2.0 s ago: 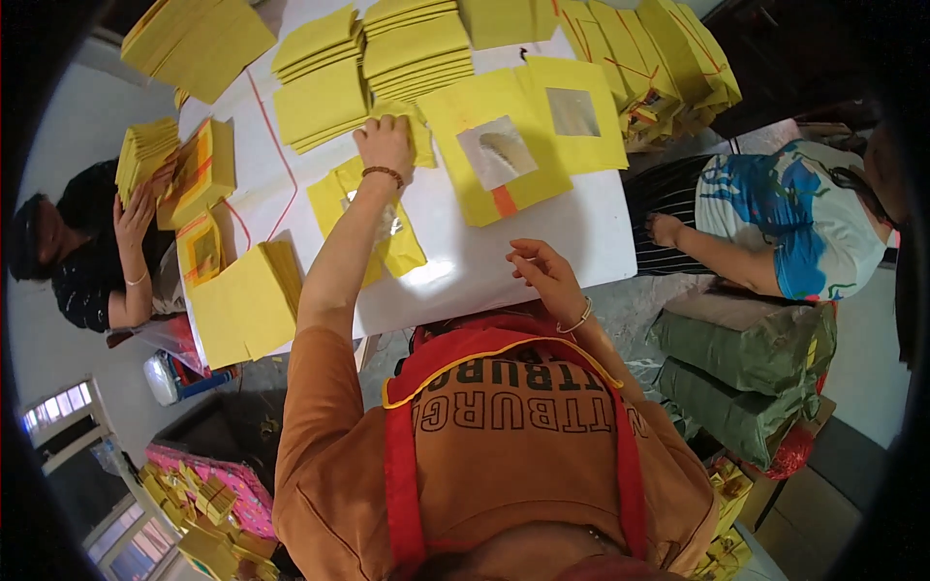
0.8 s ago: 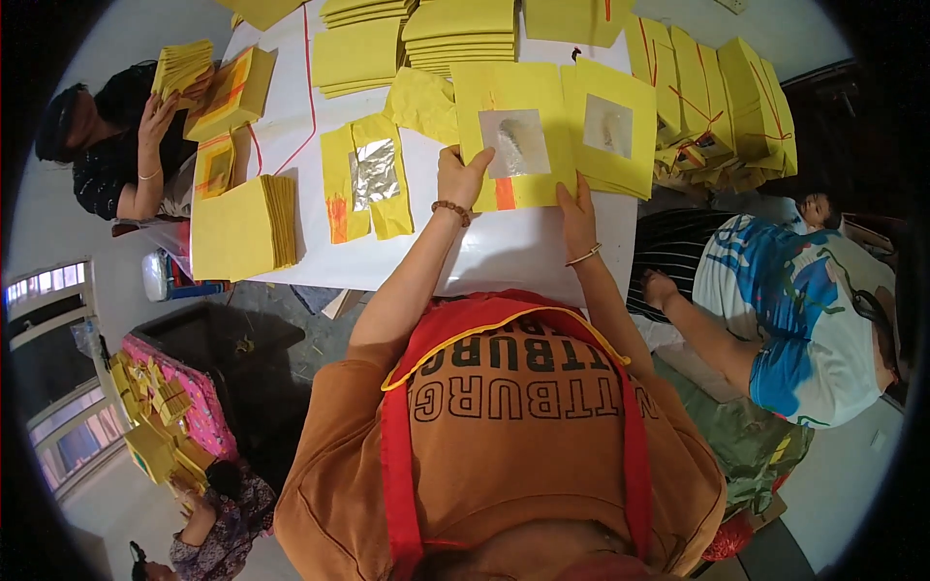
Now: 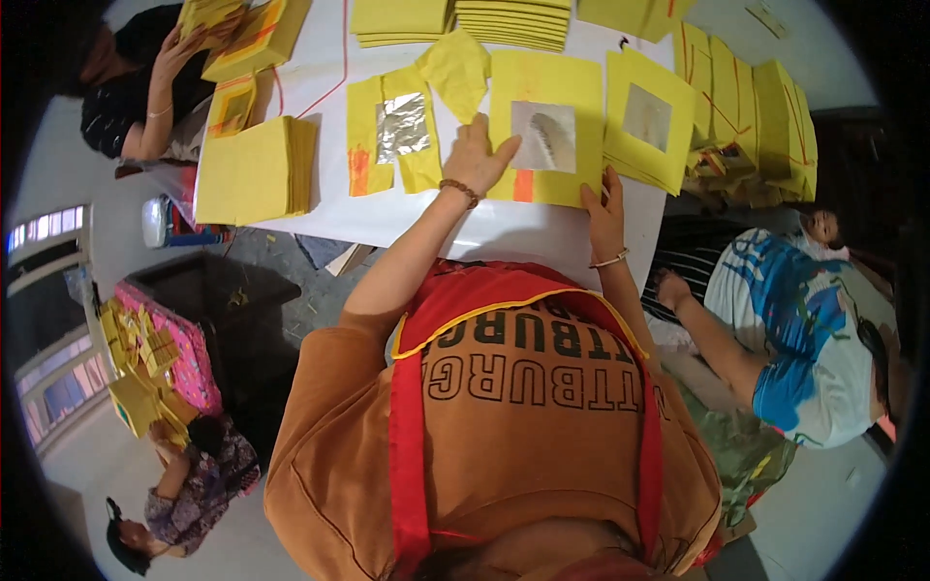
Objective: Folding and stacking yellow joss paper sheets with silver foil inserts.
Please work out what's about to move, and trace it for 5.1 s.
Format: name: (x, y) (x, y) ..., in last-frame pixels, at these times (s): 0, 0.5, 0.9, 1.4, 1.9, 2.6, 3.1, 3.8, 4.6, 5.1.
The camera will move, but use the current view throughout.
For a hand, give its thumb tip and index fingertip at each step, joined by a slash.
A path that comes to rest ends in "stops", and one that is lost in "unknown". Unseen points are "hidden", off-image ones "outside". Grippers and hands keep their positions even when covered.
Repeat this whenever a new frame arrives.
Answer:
left hand: (520, 146)/(484, 126) (508, 138)/(473, 116) (522, 201)/(524, 157) (517, 193)/(520, 168) (515, 160)/(510, 159) (513, 159)/(517, 157) (512, 186)/(529, 170) (505, 175)/(509, 171) (501, 173)/(508, 163) (494, 195)/(518, 168)
right hand: (588, 185)/(605, 166) (571, 182)/(601, 156) (572, 190)/(569, 166) (558, 202)/(561, 170) (575, 185)/(580, 159) (578, 179)/(578, 164) (576, 177)/(577, 156) (580, 169)/(576, 154) (568, 179)/(578, 150) (574, 169)/(576, 154)

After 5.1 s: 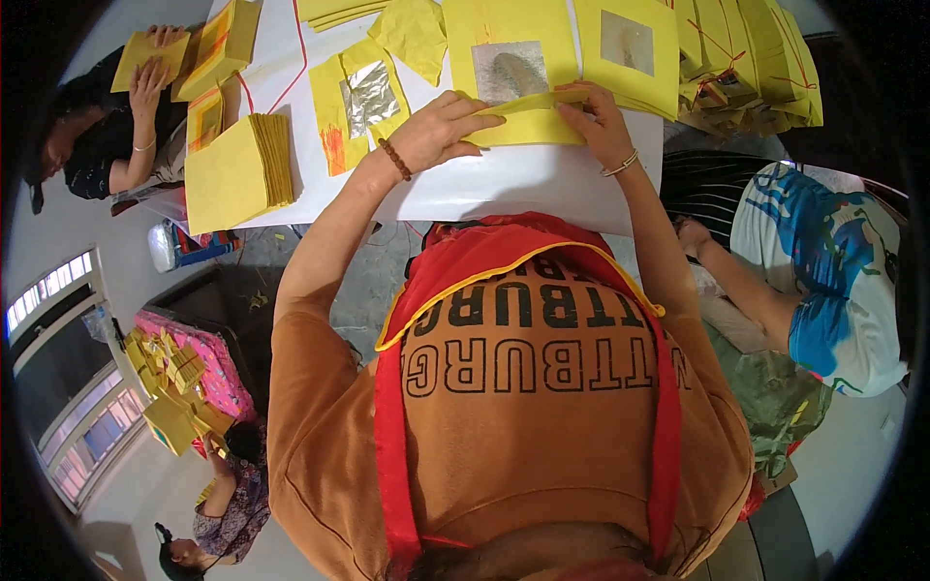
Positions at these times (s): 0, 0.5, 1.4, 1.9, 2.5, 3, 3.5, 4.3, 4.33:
yellow joss sheet with foil and orange stripe: (510, 68) (503, 69) (534, 89) (617, 173) (616, 184) (622, 178) (564, 91) (543, 118) (543, 118)
yellow joss sheet with silver foil: hidden hidden hidden hidden (639, 199) (621, 204) (602, 183) (605, 186) (609, 188)
left hand: (477, 150)/(498, 118) (473, 129)/(477, 116) (493, 142)/(509, 127) (626, 209)/(629, 169) (619, 207)/(623, 198) (599, 171)/(601, 165) (486, 56)/(492, 49) (591, 167)/(595, 141) (606, 194)/(611, 155)
right hand: (562, 110)/(561, 93) (554, 115)/(553, 95) (597, 76)/(569, 75) (657, 186)/(641, 170) (674, 211)/(648, 176) (637, 204)/(632, 184) (640, 208)/(636, 190) (649, 210)/(637, 193) (655, 211)/(641, 191)

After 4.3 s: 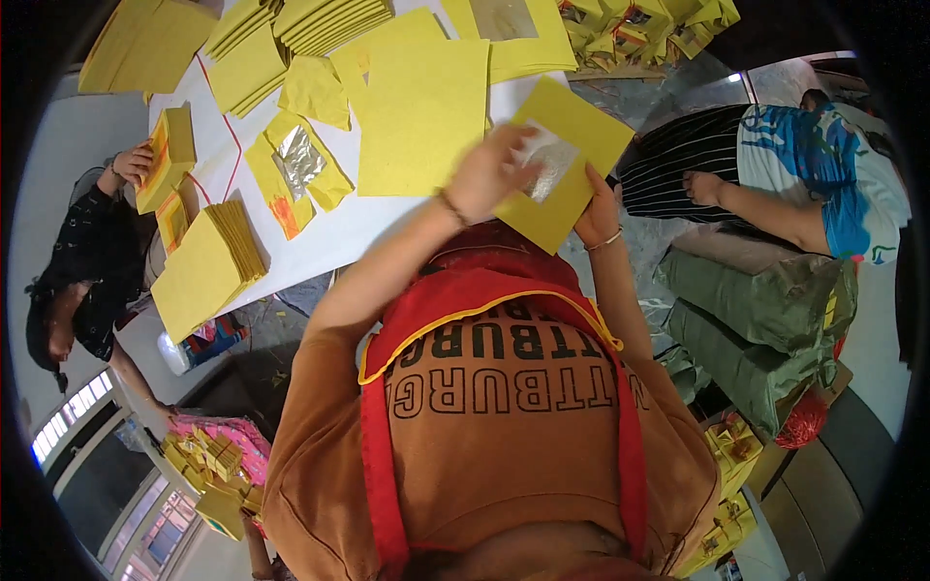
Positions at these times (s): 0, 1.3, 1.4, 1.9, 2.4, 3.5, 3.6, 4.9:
yellow joss sheet with silver foil: (546, 163) (529, 148) (516, 40) (485, 1) (495, 16) (487, 15) stops
yellow joss sheet with silver foil: hidden (562, 163) (535, 163) (536, 167) (544, 173) (551, 166) (547, 163) (596, 162)
torn yellow joss paper with crinkled foil: (301, 164) (301, 164) (301, 164) (301, 164) (301, 164) (311, 161) (303, 165) (547, 182)
torn yellow paper strip with orange mark: (273, 187) (273, 187) (273, 187) (273, 187) (273, 187) (289, 190) (281, 196) (513, 177)
left hand: (528, 166)/(519, 128) (545, 117)/(538, 116) (530, 7)/(520, 2) outside (580, 24)/(571, 22) (274, 146)/(270, 145) (270, 148)/(267, 150) (554, 139)/(559, 114)
right hand: (594, 165)/(573, 152) (573, 168)/(562, 153) (573, 168)/(563, 153) (575, 175)/(565, 159) (584, 180)/(568, 166) (585, 169)/(575, 160) stops

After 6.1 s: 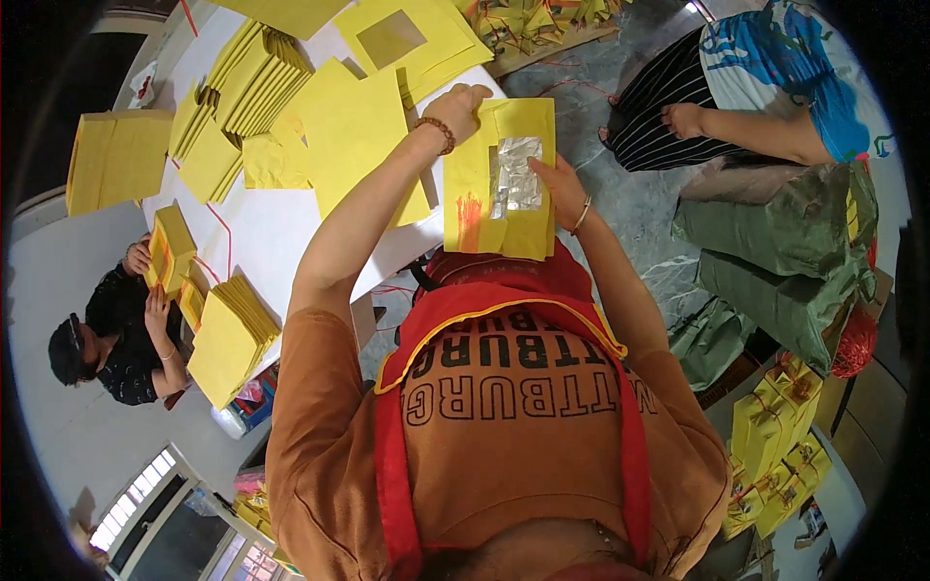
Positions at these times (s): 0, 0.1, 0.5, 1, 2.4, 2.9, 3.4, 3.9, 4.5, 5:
left hand: (472, 114)/(488, 96) (472, 116)/(490, 99) (461, 107)/(479, 89) (456, 106)/(473, 85) (488, 157)/(479, 122) (481, 154)/(475, 126) (476, 154)/(471, 130) (476, 151)/(465, 121) (477, 149)/(477, 123) (475, 149)/(474, 122)
right hand: (531, 160)/(523, 151) (528, 161)/(527, 150) (519, 154)/(524, 144) (526, 116)/(532, 96) (497, 147)/(488, 117) (519, 133)/(523, 114) (525, 137)/(527, 125) stops

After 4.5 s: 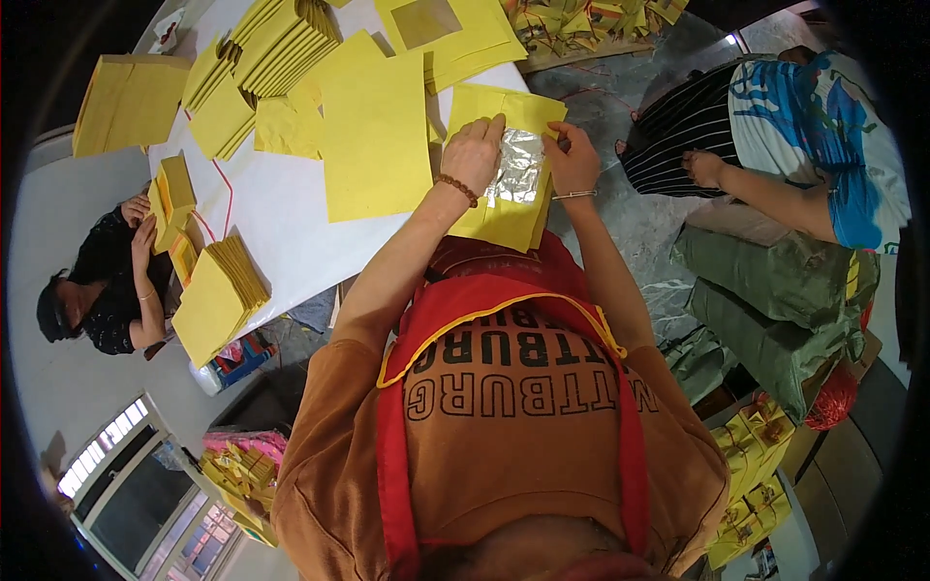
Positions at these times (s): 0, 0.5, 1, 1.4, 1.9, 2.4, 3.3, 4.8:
left hand: (495, 146)/(500, 120) (494, 146)/(497, 119) (487, 134)/(494, 113) (507, 175)/(501, 144) (511, 179)/(495, 135) unknown
right hand: (546, 139)/(552, 128) (546, 140)/(551, 128) (543, 142)/(554, 127) (511, 143)/(494, 122) (504, 149)/(491, 124) (505, 149)/(492, 119) (510, 147)/(493, 119) (554, 123)/(566, 115)

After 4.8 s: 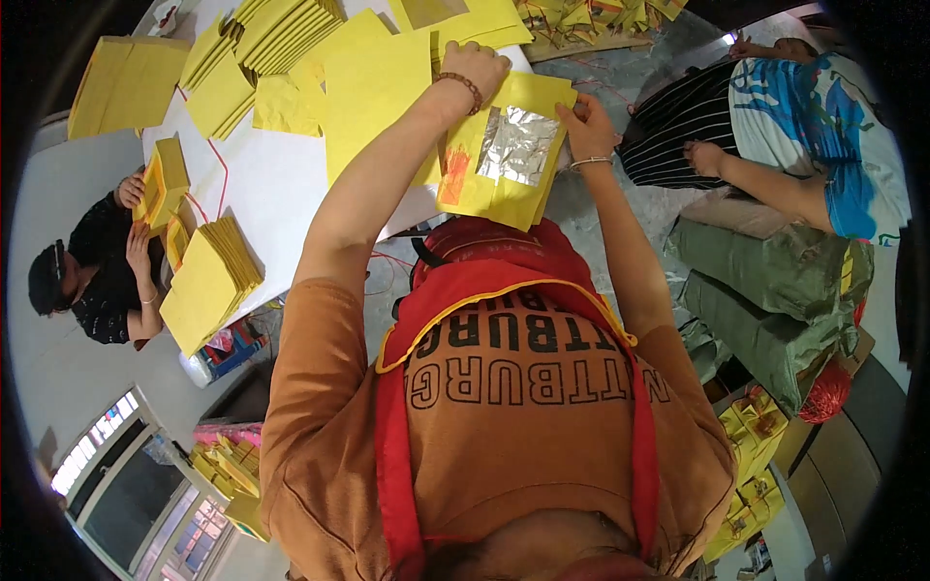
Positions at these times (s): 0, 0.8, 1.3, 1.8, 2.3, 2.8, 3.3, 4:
torn yellow joss paper with crinkled foil: (513, 147) (596, 79) (530, 144) (589, 123) (519, 146) (516, 146) (517, 147) (508, 153)
torn yellow paper strip with orange mark: (462, 145) (474, 148) (488, 68) (438, 123) (468, 146) (467, 143) (467, 144) (466, 155)
left hand: (493, 76)/(498, 65) (480, 87)/(482, 73) (463, 34)/(462, 27) (449, 34)/(454, 32) (503, 81)/(507, 75) (499, 78)/(506, 67) (495, 78)/(502, 65) (506, 72)/(510, 55)
right hand: (558, 107)/(569, 100) (610, 131)/(626, 117) (532, 210)/(541, 202) (650, 93)/(644, 85) (566, 100)/(573, 98) (562, 103)/(571, 103) (559, 102)/(567, 101) (496, 144)/(498, 113)

